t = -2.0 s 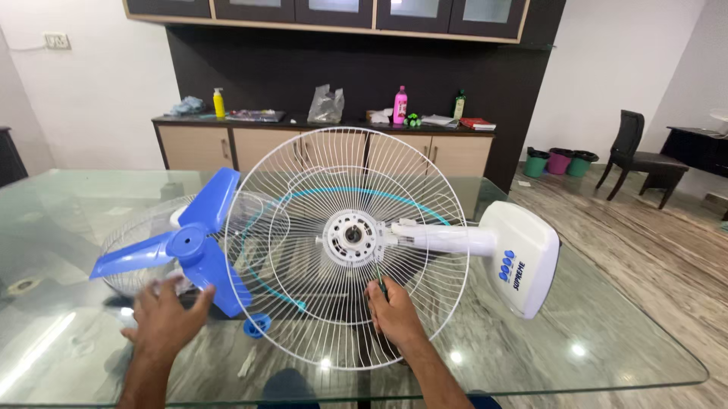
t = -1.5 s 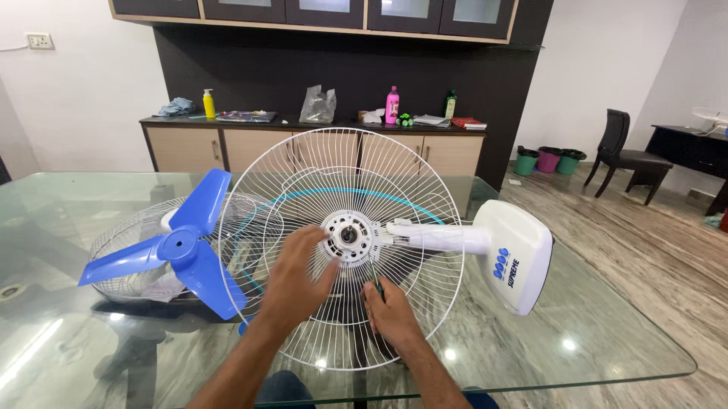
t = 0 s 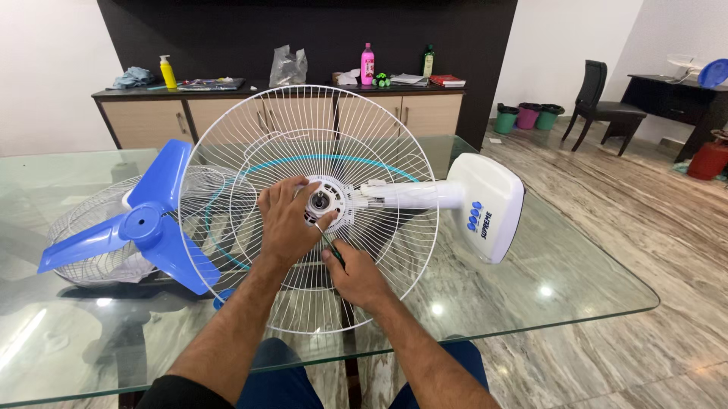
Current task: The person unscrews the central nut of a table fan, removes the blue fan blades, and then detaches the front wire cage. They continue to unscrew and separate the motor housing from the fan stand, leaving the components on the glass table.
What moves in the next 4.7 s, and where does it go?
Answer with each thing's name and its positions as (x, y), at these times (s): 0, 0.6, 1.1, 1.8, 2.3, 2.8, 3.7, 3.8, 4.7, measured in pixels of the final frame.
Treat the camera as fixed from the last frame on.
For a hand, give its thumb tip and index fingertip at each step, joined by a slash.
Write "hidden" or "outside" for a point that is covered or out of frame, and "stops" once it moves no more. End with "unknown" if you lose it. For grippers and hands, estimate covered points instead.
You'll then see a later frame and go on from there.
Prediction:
green-handled screwdriver: (333, 249) (330, 256) (328, 264) (330, 257) (328, 255) (328, 253) (330, 255) (332, 257) (323, 252)
right hand: (324, 252)/(332, 259) (323, 263)/(329, 269) (321, 272)/(329, 278) (320, 261)/(328, 270) (321, 259)/(327, 264) (322, 259)/(327, 266) (322, 259)/(327, 266) (322, 261)/(327, 260) (313, 257)/(321, 270)

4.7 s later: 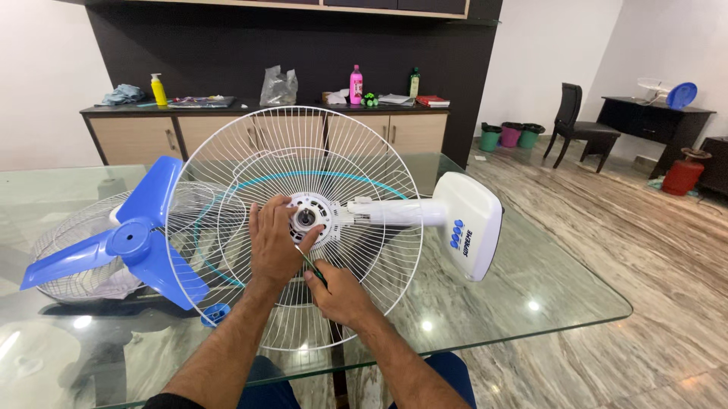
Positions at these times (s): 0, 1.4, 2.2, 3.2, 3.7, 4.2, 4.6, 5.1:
green-handled screwdriver: (315, 270) (322, 265) (322, 269) (321, 268) (325, 267) (322, 265) (327, 261) (325, 268)
right hand: (306, 275)/(314, 289) (312, 269)/(321, 275) stops

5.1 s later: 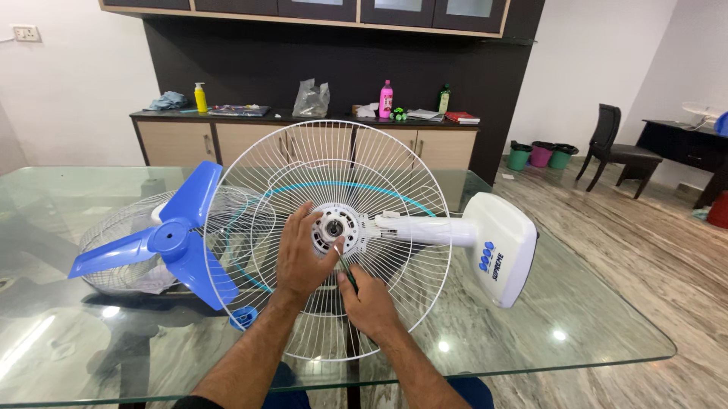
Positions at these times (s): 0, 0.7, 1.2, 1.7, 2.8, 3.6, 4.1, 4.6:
white plastic lock nut: (333, 228) (337, 225) (337, 227) (336, 227) (334, 228) (332, 230) (334, 223) (149, 237)
left hand: (342, 240)/(321, 220) (341, 238)/(319, 218) (344, 239)/(319, 220) (341, 241)/(320, 233) (341, 240)/(320, 222) (342, 242)/(320, 210) (336, 239)/(330, 204) (164, 246)/(142, 218)

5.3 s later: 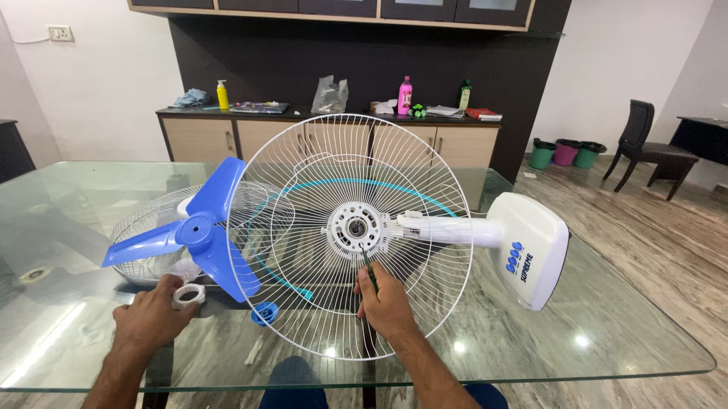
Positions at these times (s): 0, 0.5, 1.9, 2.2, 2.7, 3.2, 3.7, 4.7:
green-handled screwdriver: (370, 273) (368, 273) (438, 254) (451, 263) (444, 276) (434, 275) (434, 274) (433, 266)
white wire rear fan guard: (354, 232) (354, 232) (345, 256) (334, 261) (235, 174) (222, 197) (233, 195) (298, 197)
left hand: (199, 306)/(181, 288) (189, 239)/(177, 227) (268, 236)/(234, 205) (221, 235)/(227, 236) (149, 235)/(158, 239) (181, 213)/(164, 228) (177, 212)/(132, 220) (365, 251)/(356, 264)
right hand: (360, 272)/(358, 285) (360, 274)/(358, 287) (434, 257)/(443, 255) (465, 251)/(453, 255) (437, 270)/(428, 279) (428, 274)/(420, 285) (427, 274)/(419, 286) (427, 265)/(429, 249)

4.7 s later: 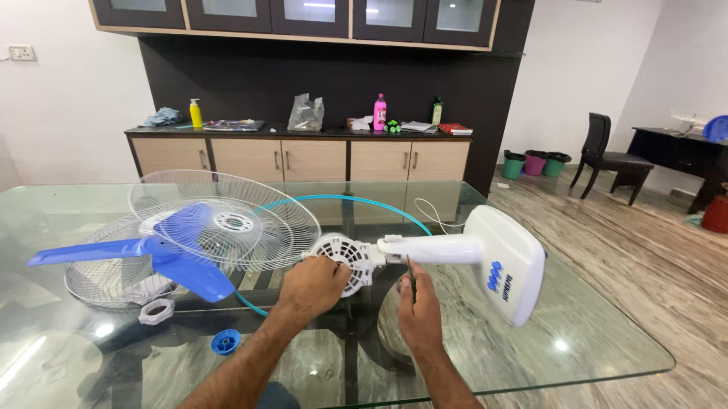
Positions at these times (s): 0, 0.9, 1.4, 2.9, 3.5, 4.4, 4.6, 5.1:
green-handled screwdriver: (412, 281) (403, 291) (389, 281) (391, 252) (420, 281) (366, 238) stops
left hand: (344, 268)/(335, 282) (329, 291)/(327, 285) (329, 276)/(327, 258) (356, 273)/(331, 229) (354, 285)/(334, 240) (353, 279)/(333, 237) stops
right hand: (405, 279)/(408, 264) (393, 288)/(397, 287) (389, 290)/(382, 293) (393, 264)/(389, 250) (414, 276)/(413, 273) (359, 244)/(359, 238) stops

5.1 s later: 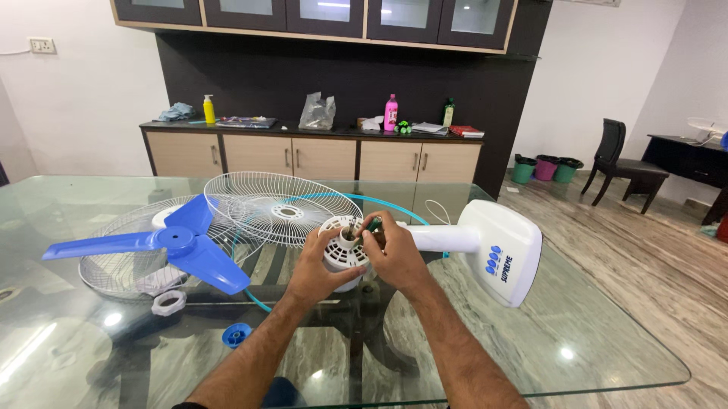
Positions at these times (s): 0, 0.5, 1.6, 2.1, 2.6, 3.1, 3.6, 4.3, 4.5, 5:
green-handled screwdriver: (373, 226) (368, 219) (365, 218) (363, 224) (361, 230) (364, 221) (368, 213) (377, 206) (371, 204) (352, 191)
left hand: (363, 270)/(342, 226) (363, 270)/(341, 227) (362, 270)/(341, 226) (361, 269)/(340, 226) (361, 266)/(339, 225) (360, 266)/(338, 226) (363, 266)/(340, 224) (350, 254)/(332, 221) (339, 208)/(332, 191) (349, 202)/(355, 199)
right hand: (366, 234)/(366, 227) (362, 228)/(360, 222) (357, 221)/(361, 213) (354, 203)/(370, 220) (360, 212)/(375, 216) (348, 206)/(364, 204) (358, 211)/(364, 202) (370, 197)/(371, 196) (362, 204)/(366, 207) (347, 216)/(346, 209)

